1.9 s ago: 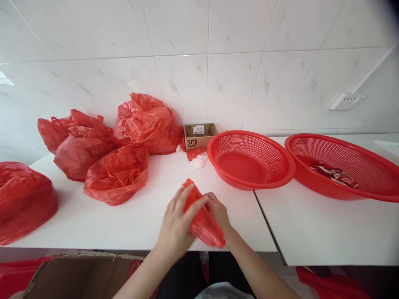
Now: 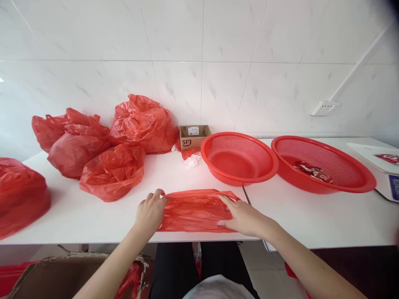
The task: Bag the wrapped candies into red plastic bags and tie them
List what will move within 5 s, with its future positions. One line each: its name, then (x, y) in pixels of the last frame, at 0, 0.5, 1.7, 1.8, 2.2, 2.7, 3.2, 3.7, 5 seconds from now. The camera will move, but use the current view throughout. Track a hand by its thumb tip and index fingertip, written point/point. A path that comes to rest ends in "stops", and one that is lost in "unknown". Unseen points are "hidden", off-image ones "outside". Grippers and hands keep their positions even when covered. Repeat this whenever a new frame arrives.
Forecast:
red plastic bag: (196, 211) (197, 226) (211, 213) (208, 212) (201, 217) (215, 233) (208, 231) (203, 228) (197, 219)
red plastic colander basket: (239, 158) (239, 158) (227, 160) stops
red plastic colander basket: (321, 164) (320, 163) (295, 158) stops
handful of red wrapped candies: (309, 169) (309, 169) (309, 169) (309, 169) (231, 164) (229, 154) (204, 208) (192, 217) (187, 208)
yellow-white and red wrapped candies: hidden hidden (235, 174) (235, 174) (235, 174) (235, 174) (235, 174) (235, 174) (202, 195)
left hand: (153, 206)/(168, 202) (159, 196)/(166, 192) (175, 199)/(180, 197) (174, 200)/(177, 192) (169, 223)/(169, 211) (173, 225)/(173, 209) (173, 228)/(181, 203) (174, 217)/(175, 197) (171, 215)/(171, 194)
right hand: (219, 224)/(216, 194) (304, 178)/(311, 174) (229, 188)/(222, 186) (222, 187)/(218, 178) (222, 165)/(225, 155) (223, 154)/(222, 152) (205, 212)/(200, 209) (194, 210)/(192, 210) (201, 194)/(204, 187)

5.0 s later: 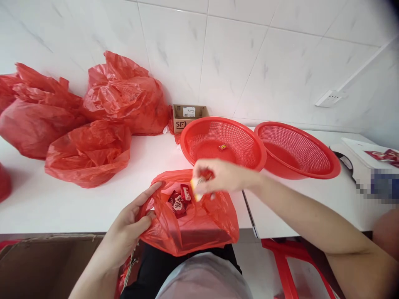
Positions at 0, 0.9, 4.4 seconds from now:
yellow-white and red wrapped candies: (198, 188) (184, 217) hidden
right hand: (196, 188)/(200, 179) (209, 161)/(202, 156) (135, 167)/(104, 193)

